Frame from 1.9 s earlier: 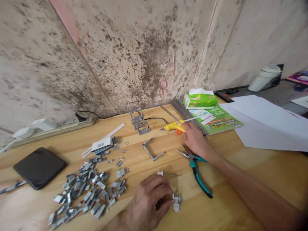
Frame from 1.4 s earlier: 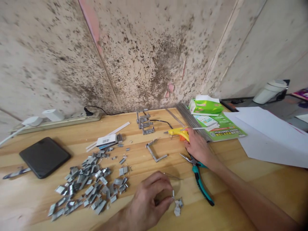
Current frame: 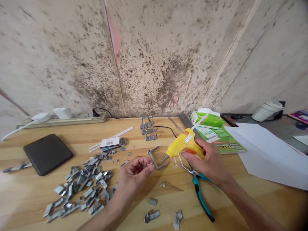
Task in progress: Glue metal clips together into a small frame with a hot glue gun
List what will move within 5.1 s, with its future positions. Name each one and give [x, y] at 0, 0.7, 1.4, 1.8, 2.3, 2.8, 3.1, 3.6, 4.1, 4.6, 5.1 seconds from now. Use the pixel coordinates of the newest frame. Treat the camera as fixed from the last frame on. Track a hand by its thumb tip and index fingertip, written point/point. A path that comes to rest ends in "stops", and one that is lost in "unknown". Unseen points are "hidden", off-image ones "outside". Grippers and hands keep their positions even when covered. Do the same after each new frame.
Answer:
yellow hot glue gun: [183, 144] [186, 137] [181, 145] [180, 147] [184, 139] [180, 144] [175, 146] stops
small metal clip: [152, 163] [157, 174] [155, 168] [154, 169] [155, 170] stops
left hand: [155, 166]/[150, 164] [161, 176]/[157, 176] [157, 170]/[153, 170] [158, 170]/[153, 170] [158, 171]/[153, 170] [161, 171]/[155, 170] [161, 172]/[154, 169] [161, 173]/[155, 171] stops
right hand: [184, 152]/[190, 148] [187, 144]/[191, 147] [181, 153]/[189, 155] [180, 156]/[189, 157] [184, 145]/[189, 146] [188, 141]/[186, 142] [166, 135]/[164, 133] [156, 137]/[154, 135] stops

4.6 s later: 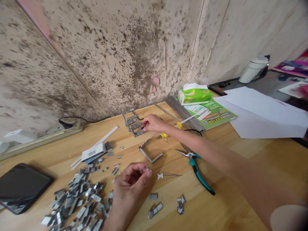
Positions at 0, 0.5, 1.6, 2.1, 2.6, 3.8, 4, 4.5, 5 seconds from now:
right hand: [144, 130]/[143, 128] [144, 130]/[144, 128] [147, 131]/[143, 123] [149, 126]/[147, 127] [142, 129]/[142, 128] stops

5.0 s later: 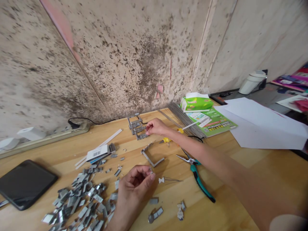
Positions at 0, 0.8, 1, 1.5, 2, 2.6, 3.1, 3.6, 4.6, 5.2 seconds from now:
right hand: [147, 135]/[146, 132] [148, 132]/[147, 131] [147, 132]/[146, 132] [146, 133]/[146, 132] [147, 133]/[145, 130] [147, 137]/[145, 133] [145, 138]/[145, 133] [163, 140]/[159, 132] [206, 184]/[194, 163] [205, 186]/[194, 160]

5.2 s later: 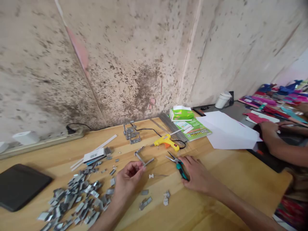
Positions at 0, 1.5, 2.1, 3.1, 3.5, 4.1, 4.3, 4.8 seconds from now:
yellow hot glue gun: [165, 140] [165, 140] [164, 140] [166, 140] [166, 140] [161, 144] stops
teal-handled needle-nose pliers: [180, 166] [182, 178] stops
small metal clip: [143, 166] [146, 168] [143, 166] [157, 187] [157, 185] [143, 167] stops
left hand: [145, 168]/[142, 166] [149, 170]/[144, 170] [145, 168]/[142, 168] [155, 188]/[160, 183] [155, 186]/[159, 181] [146, 168]/[143, 168] stops
right hand: [186, 179]/[178, 159] [174, 159]/[174, 152] [166, 143]/[171, 141] [169, 144]/[173, 139] [169, 143]/[172, 139] [165, 147]/[166, 139] stops

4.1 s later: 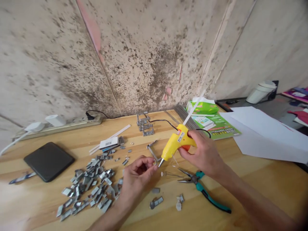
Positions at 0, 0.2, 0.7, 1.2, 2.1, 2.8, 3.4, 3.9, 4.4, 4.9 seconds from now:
left hand: [159, 166]/[156, 165] [159, 167]/[156, 165] [158, 167]/[156, 164] [159, 168]/[157, 166] [160, 169]/[158, 166] [159, 167]/[157, 165] [159, 167]/[157, 166] [160, 167]/[157, 169] stops
right hand: [182, 146]/[185, 137] [182, 144]/[186, 138] [182, 145]/[184, 139] stops

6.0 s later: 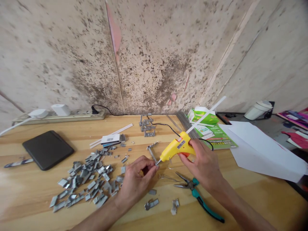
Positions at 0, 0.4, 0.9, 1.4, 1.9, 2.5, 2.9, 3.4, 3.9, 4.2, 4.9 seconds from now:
right hand: [184, 150]/[186, 146] [183, 150]/[186, 145] [179, 151]/[184, 146] stops

